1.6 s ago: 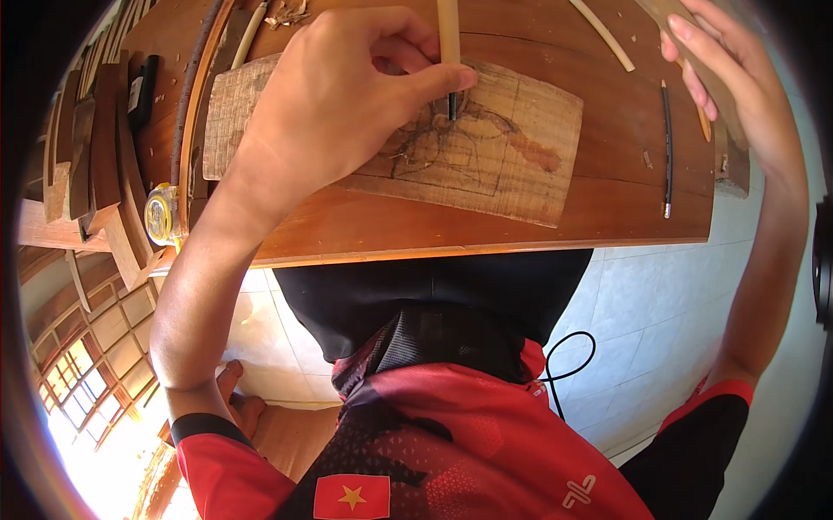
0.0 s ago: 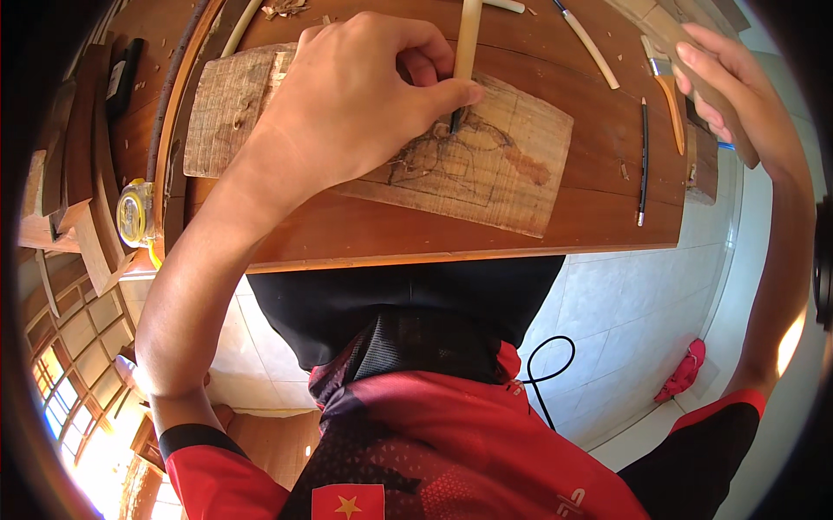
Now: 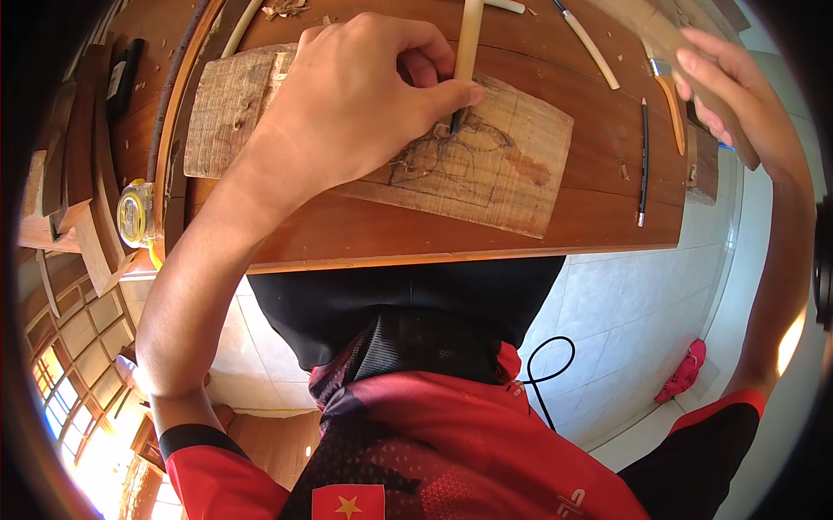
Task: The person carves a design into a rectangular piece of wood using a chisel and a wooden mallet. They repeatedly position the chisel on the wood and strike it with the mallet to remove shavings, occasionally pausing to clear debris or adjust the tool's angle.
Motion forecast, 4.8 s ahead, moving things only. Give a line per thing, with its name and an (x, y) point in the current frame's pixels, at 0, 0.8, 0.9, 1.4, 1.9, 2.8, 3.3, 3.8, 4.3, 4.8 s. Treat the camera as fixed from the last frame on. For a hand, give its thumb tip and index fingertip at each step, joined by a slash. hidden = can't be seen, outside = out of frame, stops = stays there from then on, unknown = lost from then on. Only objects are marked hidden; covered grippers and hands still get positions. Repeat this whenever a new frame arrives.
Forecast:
chisel with pale wooden handle: (469, 45) (479, 57) (479, 59) (494, 57) (513, 97) (522, 109) (544, 116) (452, 49) (418, 46) (416, 58)
long curved wooden mallet stick: (651, 23) (638, 51) (652, 56) (632, 80) (642, 112) (642, 153) (675, 179) (640, 144) (620, 113) (637, 89)
left hand: (474, 95)/(433, 78) (470, 101)/(437, 74) (470, 101)/(439, 73) (469, 109)/(447, 86) (488, 124)/(468, 106) (488, 126)/(459, 109) (497, 128)/(470, 114) (456, 93)/(437, 78) (445, 91)/(416, 72) (443, 99)/(416, 77)
right hand: (679, 59)/(665, 64) (689, 90)/(683, 113) (688, 107)/(680, 127) (691, 153)/(674, 165) (681, 217)/(660, 212) (652, 254)/(629, 246) (661, 260)/(637, 249) (644, 244)/(622, 233) (640, 203)/(620, 189) (660, 164)/(630, 138)

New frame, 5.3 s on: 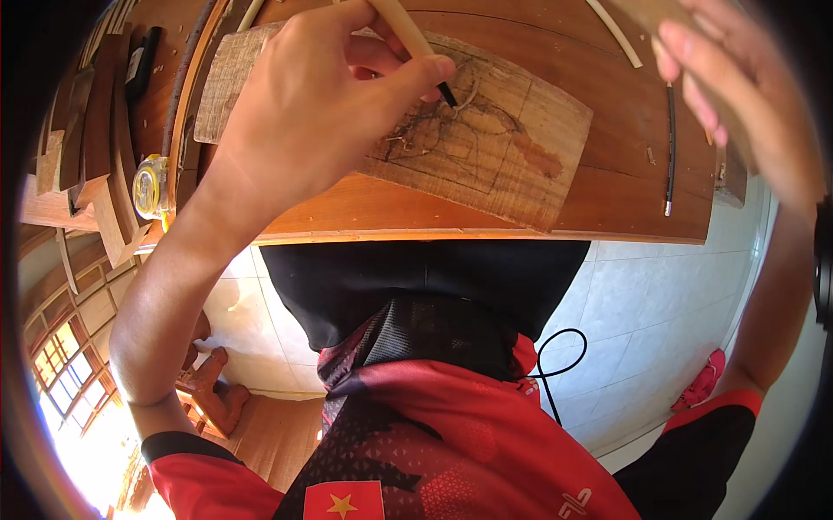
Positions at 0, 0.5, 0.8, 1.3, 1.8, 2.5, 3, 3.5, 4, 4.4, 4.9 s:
chisel with pale wooden handle: (411, 36) (426, 31) (432, 28) (434, 33) (449, 33) (464, 40) (466, 43) (467, 48) (468, 40) (494, 46) (533, 65)
long curved wooden mallet stick: (657, 13) hidden hidden hidden hidden (710, 15) (671, 18) (664, 30) (667, 42) (668, 77) (681, 112)
left hand: (445, 69)/(415, 53) (451, 68)/(411, 64) (459, 66)/(424, 68) (458, 68)/(416, 69) (460, 70)/(433, 49) (440, 102)/(451, 58) (460, 90)/(443, 56) (456, 98)/(447, 64) (468, 78)/(439, 70) (482, 87)/(465, 65) (493, 105)/(479, 81)
right hand: (668, 34)/(634, 17) (656, 2)/outside outside outside outside (676, 8)/(663, 13) (682, 31)/(669, 34) (686, 47)/(675, 57) (701, 72)/(682, 81) (707, 149)/(681, 144) (687, 216)/(664, 203)

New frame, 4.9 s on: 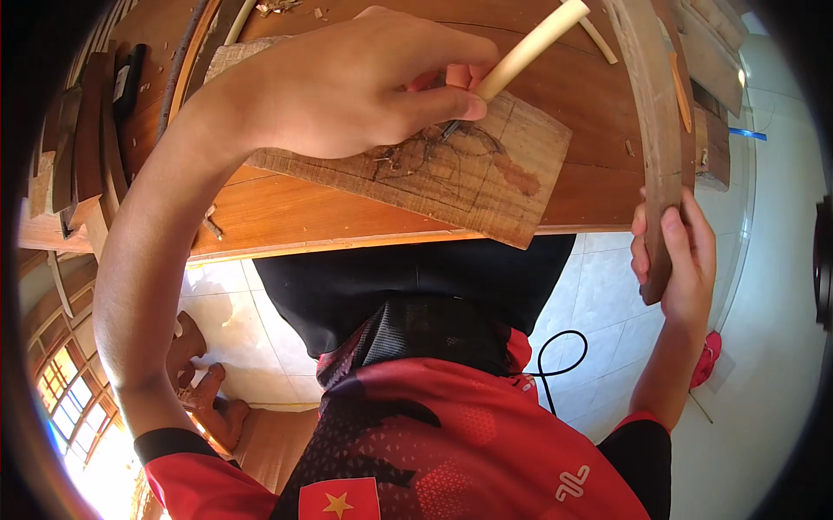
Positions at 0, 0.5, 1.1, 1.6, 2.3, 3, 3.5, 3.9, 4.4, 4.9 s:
chisel with pale wooden handle: (510, 69) (515, 76) (524, 93) (529, 104) (523, 104) (521, 123) (520, 136) (514, 139) (502, 59) (353, 24)
long curved wooden mallet stick: (657, 104) (640, 130) (644, 143) (640, 140) (625, 145) (626, 170) (624, 195) (620, 198) (629, 190) (588, 107)
left hand: (474, 110)/(460, 87) (471, 116)/(465, 94) (481, 121)/(467, 104) (483, 121)/(464, 111) (474, 119)/(460, 108) (475, 136)/(473, 112) (470, 136)/(475, 120) (474, 147)/(466, 123) (438, 83)/(435, 73) (333, 72)/(364, 48)
right hand: (668, 203)/(645, 192) (639, 243)/(618, 233) (636, 259)/(614, 244) (636, 239)/(617, 224) (632, 237)/(615, 224) (626, 274)/(605, 261) (600, 294)/(585, 283) (597, 298)/(580, 287) (602, 287)/(582, 278) (492, 298)/(568, 229)

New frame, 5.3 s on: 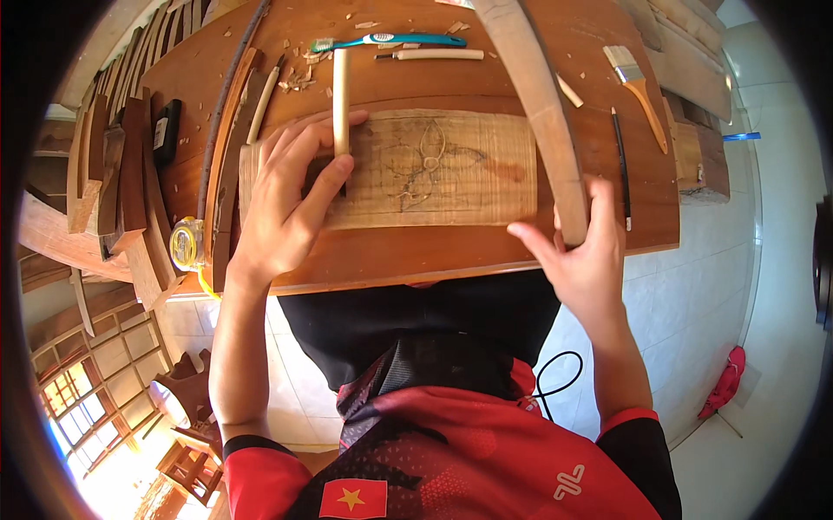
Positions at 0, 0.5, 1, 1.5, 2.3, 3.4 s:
chisel with pale wooden handle: (341, 120) (425, 71) (399, 81) (405, 84) (396, 89) (396, 86)
long curved wooden mallet stick: (544, 104) (561, 91) (570, 83) (558, 56) (255, 43) (339, 26)
left hand: (340, 156)/(350, 133) (430, 119)/(421, 108) (429, 110)/(407, 107) (430, 114)/(406, 113) (425, 122)/(399, 120) (428, 115)/(402, 123)
right hand: (517, 226)/(567, 188) (532, 188)/(565, 163) (541, 162)/(563, 131) (551, 52)/(544, 69) outside/(487, 12) outside/(519, 3)

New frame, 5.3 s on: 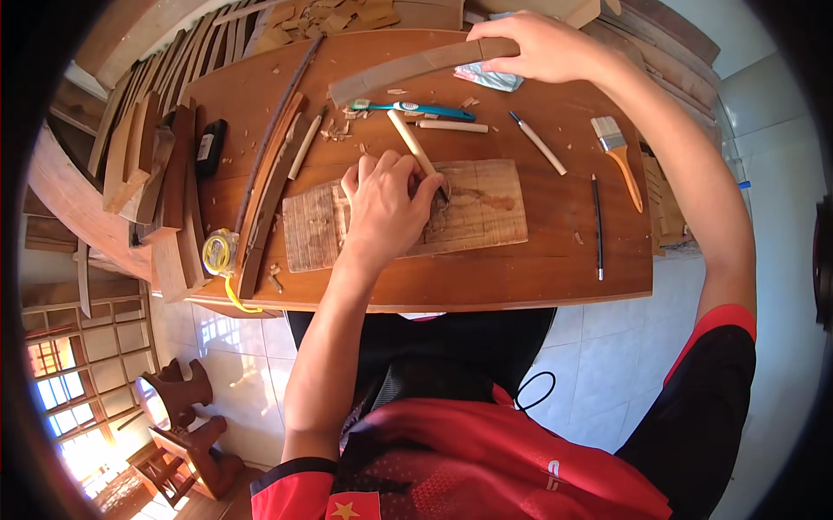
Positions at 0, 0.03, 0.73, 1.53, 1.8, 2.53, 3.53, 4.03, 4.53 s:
chisel with pale wooden handle: (416, 151) (416, 152) (417, 150) (439, 154) (448, 155) (461, 152) (469, 157) (475, 159) (484, 161)
long curved wooden mallet stick: (423, 62) (426, 70) (439, 60) (503, 95) (520, 112) (556, 133) (560, 134) (581, 126) (556, 141)
left hand: (436, 181)/(418, 185) (435, 181)/(417, 186) (434, 181)/(416, 184) (441, 183)/(423, 178) (446, 184)/(428, 180) (456, 181)/(439, 173) (462, 185)/(445, 177) (464, 186)/(448, 176) (465, 186)/(444, 183)
right hand: (478, 65)/(466, 35) (482, 66)/(471, 39) (494, 71)/(486, 55) (553, 122)/(554, 97) (563, 147)/(567, 126) (585, 198)/(592, 185) (581, 189)/(597, 164) (587, 187)/(598, 169) (582, 198)/(591, 187)

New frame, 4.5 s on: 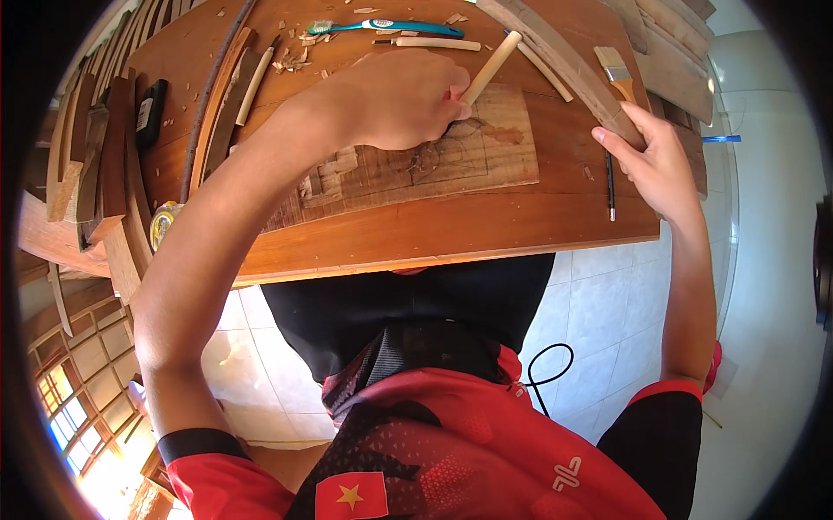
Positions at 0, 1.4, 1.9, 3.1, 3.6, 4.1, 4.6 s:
chisel with pale wooden handle: (483, 78) (482, 84) (487, 87) (487, 88) (492, 99) (496, 106) (495, 115)
long curved wooden mallet stick: (568, 62) (582, 80) (583, 88) (597, 82) (612, 93) (604, 100) (593, 115)
left hand: (460, 108)/(432, 106) (459, 110)/(434, 105) (469, 111)/(442, 106) (472, 119)/(454, 107) (473, 123)/(457, 111) stops
right hand: (600, 128)/(606, 117) (598, 151)/(603, 150) (599, 157)/(604, 155) (604, 150)/(608, 137) (601, 152)/(604, 140) (599, 151)/(601, 138) (584, 167)/(586, 156)

